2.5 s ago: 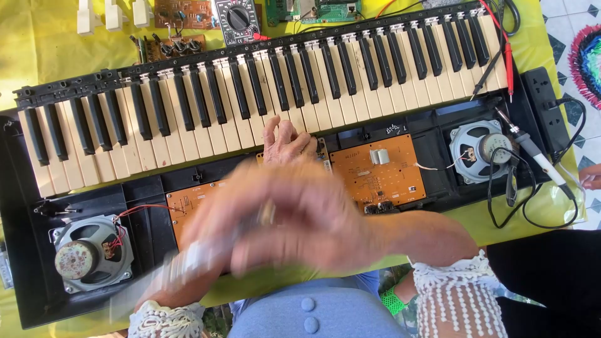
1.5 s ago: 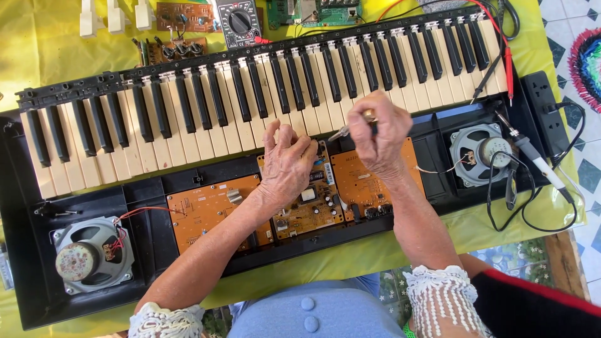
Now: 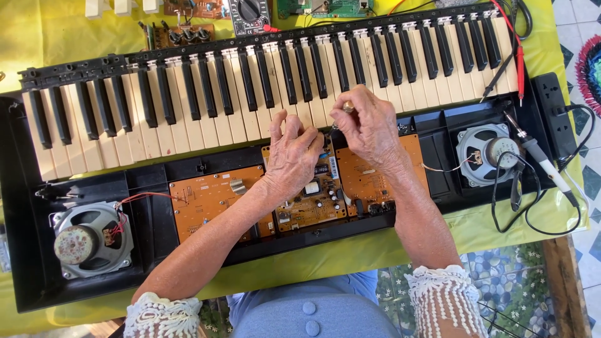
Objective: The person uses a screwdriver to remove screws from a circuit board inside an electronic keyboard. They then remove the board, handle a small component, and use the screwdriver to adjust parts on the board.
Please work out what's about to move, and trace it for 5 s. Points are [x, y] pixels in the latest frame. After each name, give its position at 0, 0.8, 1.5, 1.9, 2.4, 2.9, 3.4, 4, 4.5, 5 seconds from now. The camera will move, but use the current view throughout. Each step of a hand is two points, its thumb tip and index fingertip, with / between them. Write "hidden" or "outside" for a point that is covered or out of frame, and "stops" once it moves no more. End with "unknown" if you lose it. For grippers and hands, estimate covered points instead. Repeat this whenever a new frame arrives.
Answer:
clear-handled tester screwdriver with brass cap: [342, 115] [346, 128] [332, 133] [335, 133] [338, 136] [332, 135] stops
left hand: [318, 147]/[318, 139] [310, 155]/[308, 141] [316, 148]/[308, 142] [316, 147]/[310, 142] [308, 141]/[310, 138] [313, 145]/[317, 134] [328, 138]/[321, 136] stops
right hand: [334, 109]/[339, 109] [347, 115]/[351, 121] [326, 128]/[329, 133] [329, 125]/[333, 131] [341, 129]/[344, 134] [328, 128]/[331, 133] [321, 131]/[337, 118] [320, 136]/[332, 124] [317, 136]/[336, 125] [315, 134]/[330, 124]

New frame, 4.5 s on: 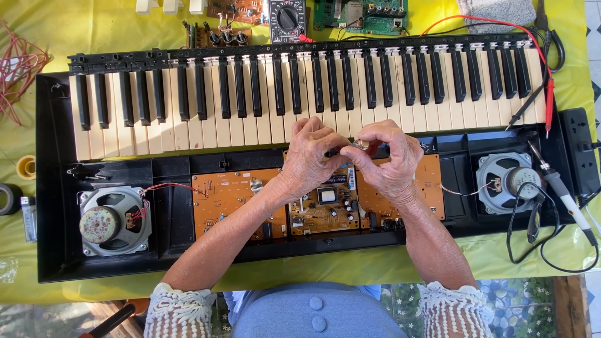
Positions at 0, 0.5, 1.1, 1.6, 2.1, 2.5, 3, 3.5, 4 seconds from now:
left hand: [355, 153]/[344, 149] [354, 152]/[345, 149] [330, 154]/[328, 150] stops
right hand: [343, 146]/[363, 137] [341, 144]/[357, 135] [352, 142]/[358, 138] [346, 142]/[352, 137] [350, 148]/[357, 142] [347, 147]/[352, 141] [346, 148]/[350, 142] [342, 146]/[345, 142] [345, 145]/[350, 140]

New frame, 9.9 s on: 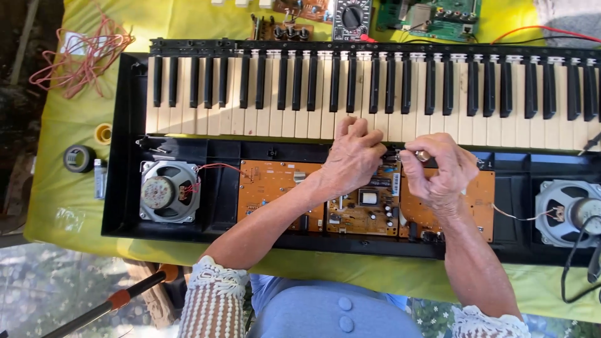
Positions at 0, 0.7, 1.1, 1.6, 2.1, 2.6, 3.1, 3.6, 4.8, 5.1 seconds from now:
right hand: [401, 147]/[410, 146] [405, 145]/[412, 146] [416, 146]/[420, 147] [405, 148]/[410, 146] [408, 147]/[412, 144] [414, 146]/[417, 145] [411, 145]/[418, 144] [407, 144]/[413, 143] [414, 144]/[418, 143] [417, 144]/[422, 144]

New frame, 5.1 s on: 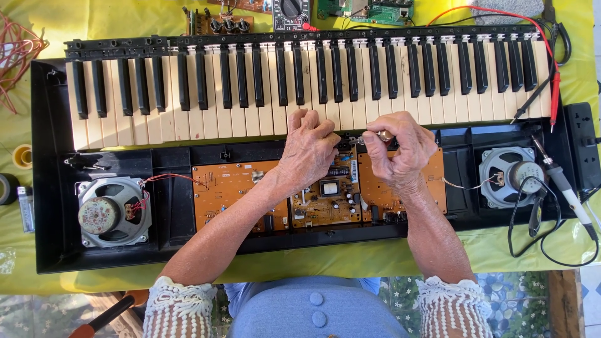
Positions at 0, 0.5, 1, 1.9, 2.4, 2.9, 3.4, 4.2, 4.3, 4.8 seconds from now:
clear-handled tester screwdriver with brass cap: [370, 138] [362, 139] [387, 132] [324, 159] [315, 165] [313, 167] [324, 155] [324, 148] [323, 146] [345, 138]
left hand: [336, 150]/[331, 145] [335, 150]/[332, 144] [333, 141]/[341, 133] [327, 173]/[312, 165] [301, 172]/[305, 169] [300, 166]/[299, 164] [305, 153]/[306, 153] [300, 151]/[305, 148] [302, 151]/[307, 147] [296, 155]/[306, 147]
right hand: [366, 128]/[371, 128] [358, 132]/[362, 129] [400, 114]/[405, 113] [324, 158]/[330, 145] [313, 164]/[316, 153] [301, 167]/[302, 157] [317, 154]/[321, 144] [310, 146]/[314, 135] [312, 145]/[314, 135] [348, 131]/[351, 125]

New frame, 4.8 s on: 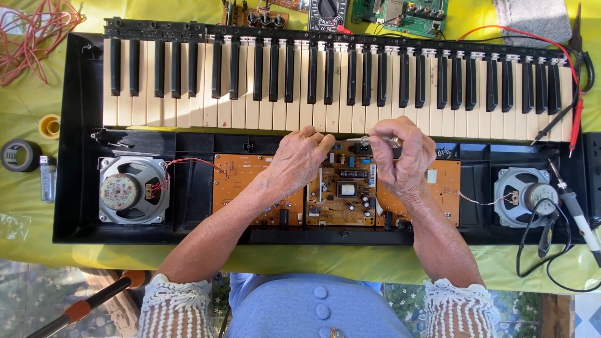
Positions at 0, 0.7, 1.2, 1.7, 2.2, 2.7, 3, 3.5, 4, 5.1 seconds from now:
clear-handled tester screwdriver with brass cap: [370, 141] [365, 138] [364, 137] [359, 145] [349, 152] [359, 146] [352, 148] [367, 149] [383, 151] [379, 162]
left hand: [315, 153]/[326, 146] [323, 153]/[336, 148] [333, 153]/[340, 148] [335, 154]/[340, 149] [347, 158]/[351, 147] [351, 149]/[345, 152] [359, 153]/[348, 154] [355, 160]/[345, 158] [358, 200]/[355, 184] [337, 229]/[344, 219]
right hand: [375, 134]/[377, 129] [355, 132]/[360, 130] [355, 130]/[360, 130] [350, 138]/[353, 139] [346, 146]/[345, 143] [347, 139]/[346, 137] [369, 138]/[352, 137] [357, 130]/[346, 156] [414, 128]/[393, 131] [395, 153]/[375, 158]

